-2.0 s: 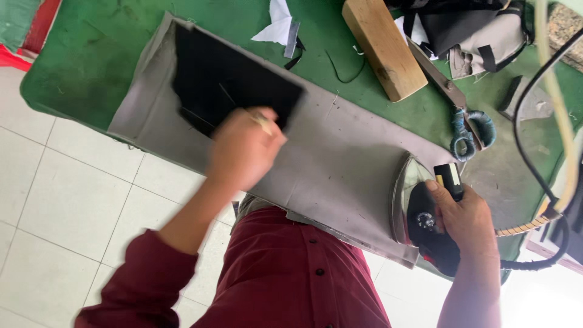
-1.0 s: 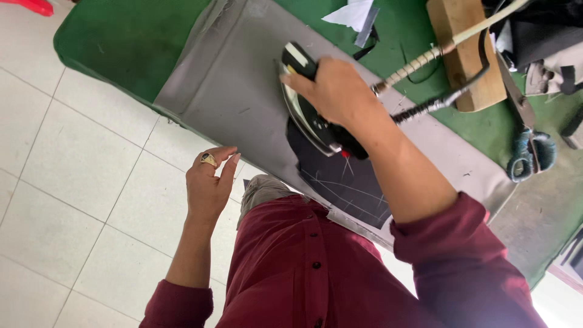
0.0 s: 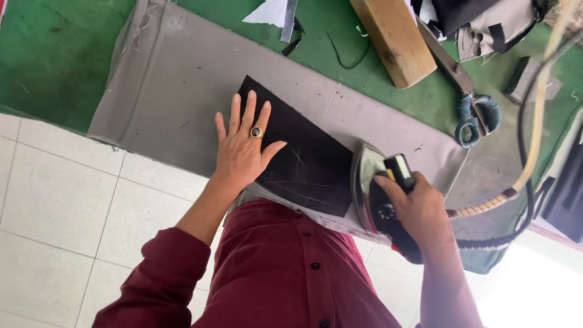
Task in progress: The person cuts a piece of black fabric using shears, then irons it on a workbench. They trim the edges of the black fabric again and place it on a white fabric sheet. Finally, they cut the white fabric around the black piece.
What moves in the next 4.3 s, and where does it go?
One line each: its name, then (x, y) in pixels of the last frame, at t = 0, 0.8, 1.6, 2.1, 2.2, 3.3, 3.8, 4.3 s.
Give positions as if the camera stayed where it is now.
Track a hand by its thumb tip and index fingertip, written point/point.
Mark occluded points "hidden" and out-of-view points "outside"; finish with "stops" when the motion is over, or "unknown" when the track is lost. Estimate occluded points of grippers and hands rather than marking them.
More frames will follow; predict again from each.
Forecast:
black chalk-marked fabric piece: (296, 155) (323, 146) (315, 142) (308, 149) (305, 151) (294, 149) (299, 151) (287, 139)
steam iron: (387, 200) outside outside hidden hidden (518, 26) stops
left hand: (284, 142)/(268, 103) (335, 156)/(328, 131) (344, 165)/(340, 154) (255, 130)/(251, 129) (249, 117)/(247, 114) (254, 89)/(258, 70) (252, 100)/(243, 95) (230, 88)/(231, 61)
right hand: (380, 179)/(401, 194) outside/(577, 170) (559, 84)/outside unknown

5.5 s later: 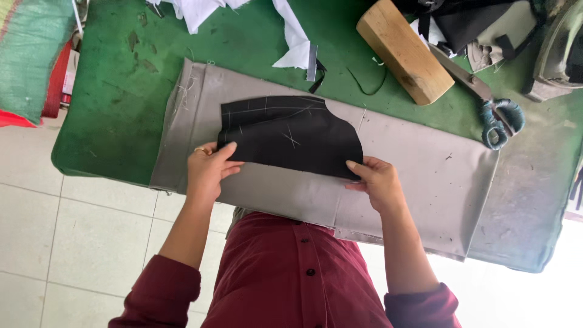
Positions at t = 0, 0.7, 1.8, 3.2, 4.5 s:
black chalk-marked fabric piece: (291, 137) (290, 158) (287, 159) (288, 157) (277, 160)
blue-handled tailor's shears: (481, 93) (481, 93) (481, 93) (487, 95) (340, 266)
left hand: (234, 143)/(225, 147) (234, 146)/(219, 152) (226, 139)/(217, 136) (334, 183)/(331, 183) (337, 202)/(341, 205)
right hand: (349, 162)/(350, 163) (344, 189)/(348, 197) (348, 194)/(348, 200) (500, 140)/(507, 100) (326, 305)/(326, 297)

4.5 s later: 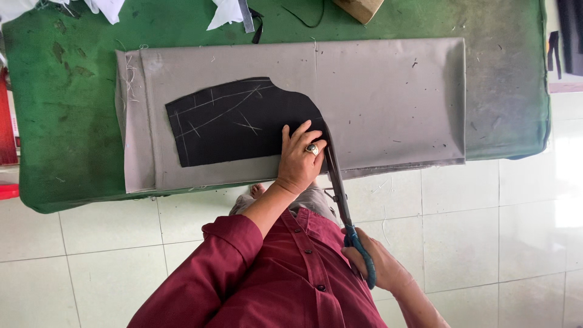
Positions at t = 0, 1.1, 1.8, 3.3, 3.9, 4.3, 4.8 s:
black chalk-marked fabric piece: (244, 123) (241, 122) (241, 121) (239, 122) (236, 122) stops
blue-handled tailor's shears: (343, 205) (338, 198) (354, 188) (360, 121) (352, 121) (344, 123) (332, 137)
left hand: (319, 144)/(323, 146) (318, 145)/(322, 148) (321, 144)/(322, 147) (320, 144)/(320, 144) (311, 147)/(310, 147) (308, 149)/(305, 149) (300, 150)/(297, 151)
right hand: (342, 247)/(341, 242) (342, 240)/(342, 233) (376, 234)/(365, 230) (398, 147)/(397, 142) (391, 151)/(390, 152) (381, 156)/(382, 153) (360, 173)/(359, 172)

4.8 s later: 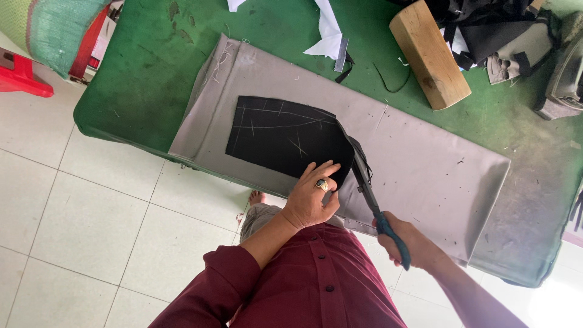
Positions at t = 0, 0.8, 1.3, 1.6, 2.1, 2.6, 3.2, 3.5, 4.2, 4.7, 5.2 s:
black chalk-marked fabric piece: (291, 141) (299, 145) (299, 145) (299, 145) (288, 136) (288, 135) (292, 143) (277, 125) (276, 119) (275, 118) (268, 112)
blue-handled tailor's shears: (370, 196) (432, 227) (477, 148) (478, 140) stops
thin black fabric strip: (367, 169) (366, 162) (236, 211) (176, 234) (200, 201) stops
left hand: (335, 192)/(333, 192) (361, 146)/(362, 139) (297, 182)/(293, 188) (185, 209)/(173, 198) (248, 120)/(234, 114) (252, 111)/(245, 113) (252, 117)/(237, 122) (248, 88)/(240, 80) (264, 119)/(259, 107) (284, 114)/(281, 104) (301, 144)/(299, 144)
right hand: (376, 237)/(375, 235) (415, 268)/(414, 257) (458, 182)/(480, 176) (459, 188)/(483, 167) (346, 159)/(361, 157) (348, 167)/(352, 172) (335, 180)/(336, 189) (299, 181)/(301, 186) (297, 175)/(298, 187) (331, 171)/(329, 181) (462, 194)/(487, 168)

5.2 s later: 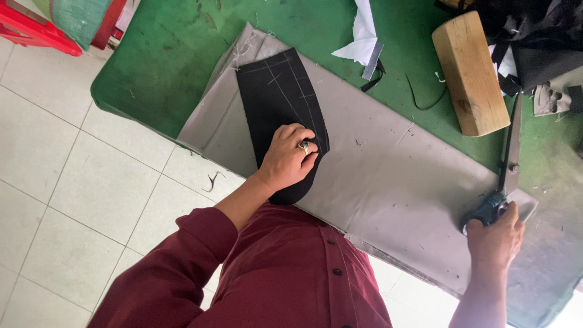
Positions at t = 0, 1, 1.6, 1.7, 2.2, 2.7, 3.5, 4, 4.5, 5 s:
black chalk-marked fabric piece: (284, 118) (277, 119) (278, 119) (278, 120) (277, 120) (277, 121) (277, 121) (279, 120) (279, 121) (221, 100)
blue-handled tailor's shears: (508, 178) (344, 203) (343, 200) (341, 200) (345, 200) (342, 195) (339, 167) (339, 159) (434, 167) (436, 173)
left hand: (315, 152)/(313, 152) (316, 156)/(312, 161) (315, 155)/(309, 163) (315, 156)/(310, 162) (314, 156)/(309, 163) (313, 156)/(308, 163) (312, 157)/(310, 162) (313, 156)/(310, 161) (305, 152)/(306, 152) (178, 95)/(182, 98)
right hand: (480, 230)/(514, 207) (348, 249)/(347, 241) (346, 247)/(348, 246) (348, 249)/(343, 241) (345, 247)/(343, 239) (347, 241)/(341, 234) (340, 213)/(340, 204) (338, 200)/(342, 198) (412, 206)/(440, 198) (350, 193)/(387, 168)

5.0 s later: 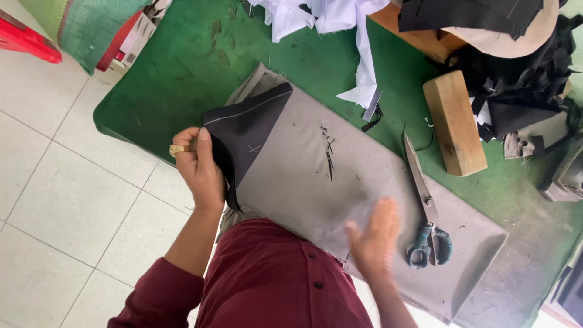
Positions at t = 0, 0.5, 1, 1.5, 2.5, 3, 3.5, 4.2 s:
black chalk-marked fabric piece: (242, 138) (227, 146) (224, 150) (312, 172) (380, 185) (474, 115) stops
blue-handled tailor's shears: (428, 210) (428, 210) (428, 210) (441, 200) (561, 231) stops
small black fabric trimmings: (327, 150) (307, 103) (295, 71) stops
white fabric sheet: (287, 9) (287, 9) (287, 9) (287, 9) (287, 9) outside (312, 170) (356, 171)
left hand: (202, 133)/(204, 135) (192, 143)/(191, 142) (194, 149)/(193, 145) (339, 154)/(336, 149) (240, 81)/(236, 76) outside (328, 233)/(338, 223) (305, 136)/(303, 122)
right hand: (350, 224)/(385, 202) (283, 119)/(319, 90) (310, 69)/(330, 38) (429, 206)/(444, 201) (405, 192)/(411, 196) (492, 141)/(532, 144) (408, 179)/(380, 176) (452, 203)/(440, 204)

